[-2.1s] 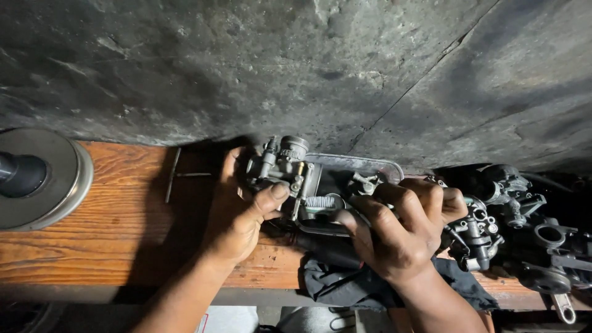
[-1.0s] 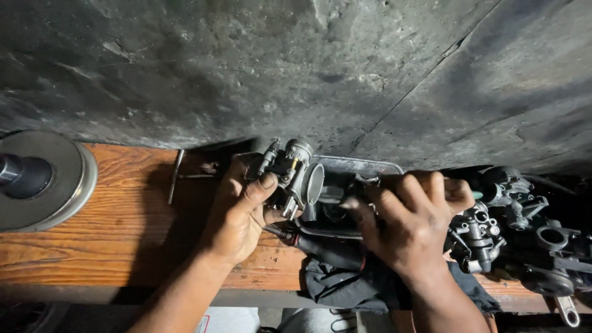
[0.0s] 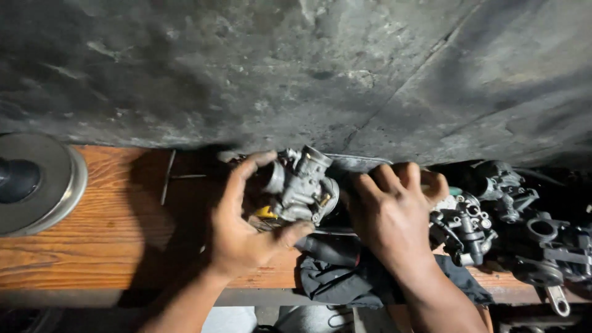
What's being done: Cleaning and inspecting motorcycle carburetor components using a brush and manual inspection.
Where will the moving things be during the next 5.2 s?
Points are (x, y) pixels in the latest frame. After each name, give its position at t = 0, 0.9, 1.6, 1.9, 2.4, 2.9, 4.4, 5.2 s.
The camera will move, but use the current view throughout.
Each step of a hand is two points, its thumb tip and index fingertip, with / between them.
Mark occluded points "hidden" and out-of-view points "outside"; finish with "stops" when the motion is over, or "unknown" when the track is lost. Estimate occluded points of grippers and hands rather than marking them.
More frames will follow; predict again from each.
grey metal carburetor body: (301, 189) (273, 239) (264, 255) (247, 249) (249, 256) (250, 241) (253, 270) (303, 267)
green and white toothbrush: (393, 183) (367, 201) stops
dark cloth rag: (352, 280) (352, 280) (352, 280) (376, 282) (344, 298) (356, 291) (354, 305) outside
left hand: (307, 226)/(271, 159) (280, 277)/(247, 219) (271, 295)/(238, 237) (233, 287)/(215, 220) (233, 288)/(237, 219) (227, 265)/(226, 206) (232, 307)/(244, 224) (271, 282)/(270, 294)
right hand: (343, 186)/(362, 194) (348, 260)/(370, 256) (393, 275)/(385, 273) (444, 287)/(435, 272) (296, 312)/(297, 294) (267, 287)/(273, 251) (287, 293)/(292, 262) (310, 306)/(307, 273)

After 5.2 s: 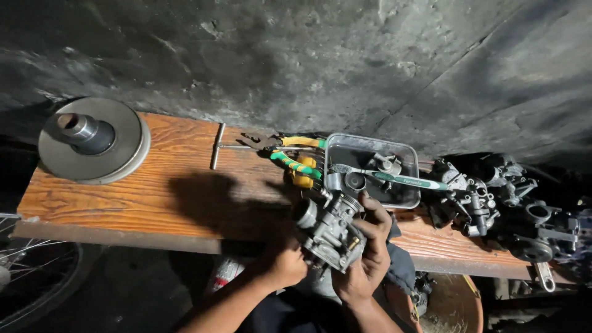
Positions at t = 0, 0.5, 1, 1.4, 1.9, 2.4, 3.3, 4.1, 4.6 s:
grey metal carburetor body: (332, 231) (348, 237) (343, 234) (314, 241) (315, 241) (321, 239) (307, 219) (305, 222) (326, 227)
dark cloth rag: (398, 261) (398, 266) (406, 262) (402, 252) (400, 251) (403, 251) (399, 254) (393, 249) (414, 256)
left hand: (295, 249)/(294, 259) (327, 244)/(328, 242) (307, 233)/(312, 221) (308, 228)/(309, 216) (317, 261)/(328, 222) (323, 272)/(335, 216) (286, 229)/(305, 184) (306, 251)/(299, 188) (328, 267)/(316, 194)
right hand: (353, 246)/(346, 226) (359, 256)/(353, 226) (365, 246)/(371, 223) (339, 273)/(345, 232) (346, 246)/(343, 225) (352, 238)/(345, 217) (365, 234)/(372, 220) (324, 241)/(326, 221) (360, 247)/(337, 229)

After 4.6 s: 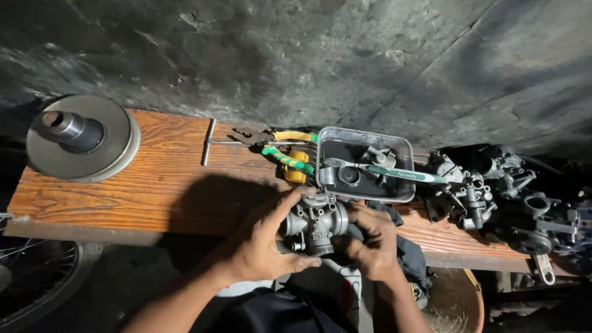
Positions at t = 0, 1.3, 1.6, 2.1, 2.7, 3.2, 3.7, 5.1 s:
grey metal carburetor body: (316, 223) (306, 217) (320, 221) (313, 213) (292, 218) (291, 223) (297, 221) (279, 231)
dark cloth rag: (405, 252) (398, 237) (404, 245) (369, 241) (396, 235) (396, 242) (393, 242) (400, 244)
left hand: (318, 263)/(306, 189) (302, 254)/(299, 187) (313, 250)/(315, 197) (310, 242)/(307, 189) (266, 246)/(283, 179) (274, 248)/(286, 183) (290, 244)/(294, 187) (269, 251)/(273, 196)
right hand: (350, 242)/(329, 224) (337, 236)/(333, 227) (357, 233)/(344, 227) (378, 234)/(372, 218) (343, 243)/(336, 229) (343, 245)/(339, 230) (337, 244)/(331, 223) (354, 237)/(353, 221)

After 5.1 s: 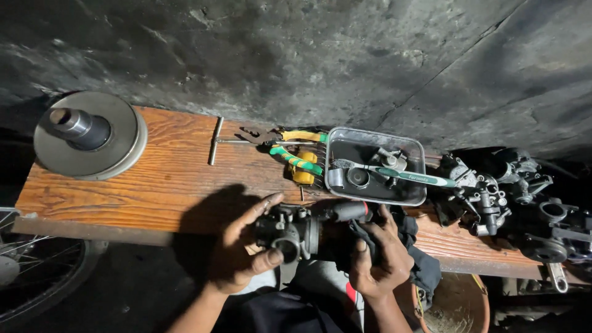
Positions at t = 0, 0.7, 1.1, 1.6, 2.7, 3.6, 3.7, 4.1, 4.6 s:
grey metal carburetor body: (287, 234) (260, 201) (249, 187) (255, 199) (312, 229) (300, 230) stops
dark cloth rag: (412, 252) (392, 244) (381, 243) (388, 249) (415, 251) stops
black and red screwdriver: (337, 213) (304, 199) (287, 189) (272, 180) stops
left hand: (277, 255)/(280, 198) (246, 225)/(241, 173) (235, 210)/(225, 162) (248, 225)/(233, 174) (319, 252)/(307, 202) (320, 251)/(281, 222) (322, 250)/(284, 220) (314, 258)/(280, 206) (286, 260)/(289, 195)
right hand: (364, 242)/(363, 225) (327, 251)/(320, 237) (311, 256)/(299, 242) (320, 252)/(314, 239) (362, 245)/(360, 229) (338, 250)/(332, 235) (333, 246)/(332, 231) (330, 240)/(341, 234) (335, 249)/(335, 223)

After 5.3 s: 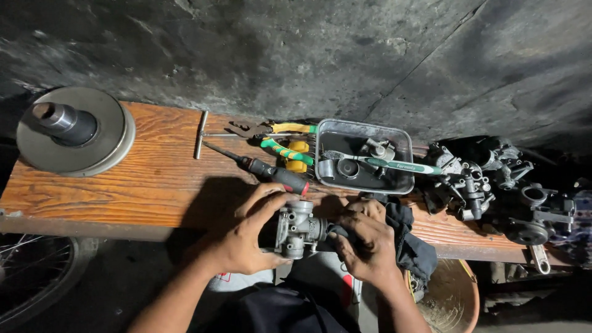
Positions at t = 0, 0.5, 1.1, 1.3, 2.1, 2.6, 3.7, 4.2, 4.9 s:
grey metal carburetor body: (299, 228) (304, 225) (312, 224) (317, 223) (315, 219) (313, 216) (318, 228) (317, 230) (312, 229)
left hand: (291, 259)/(294, 199) (289, 250)/(295, 202) (296, 245)/(304, 212) (301, 239)/(306, 216) (297, 241)/(303, 210) (308, 252)/(303, 207) (295, 241)/(307, 215) (299, 230)/(310, 224) (303, 258)/(299, 195)
right hand: (332, 230)/(335, 230) (341, 229)/(354, 205) (344, 226)/(340, 226) (351, 229)/(361, 214) (348, 237)/(351, 217) (350, 235)/(351, 217) (345, 234)/(348, 217) (346, 236)/(342, 222) (346, 236)/(345, 222)

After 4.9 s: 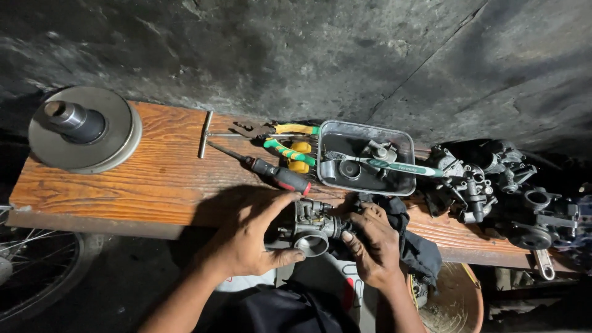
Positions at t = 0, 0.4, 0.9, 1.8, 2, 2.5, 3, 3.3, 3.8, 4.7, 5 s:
grey metal carburetor body: (313, 228) (325, 231) (356, 220) (344, 220) (342, 223) (331, 231) (319, 229) (322, 231) (320, 228) stops
dark cloth rag: (409, 243) (414, 246) (423, 255) (425, 252) (427, 250) (421, 250) (421, 252) (415, 248) (411, 242) stops
left hand: (303, 256)/(299, 194) (308, 251)/(315, 217) (331, 237)/(354, 238) (327, 247)/(322, 184) (328, 247)/(319, 191) (305, 233)/(318, 215) (300, 237)/(304, 213) (299, 241)/(308, 216) (297, 238)/(306, 213) (305, 241)/(304, 199) (307, 239)/(308, 202)
right hand: (346, 235)/(346, 222) (359, 231)/(352, 228) (382, 227)/(381, 213) (388, 238)/(389, 228) (385, 238)/(384, 228) (368, 232)/(369, 223) (365, 234)/(368, 223) (352, 239)/(354, 225) (351, 225)/(355, 217) (362, 246)/(360, 212) (346, 246)/(361, 220)

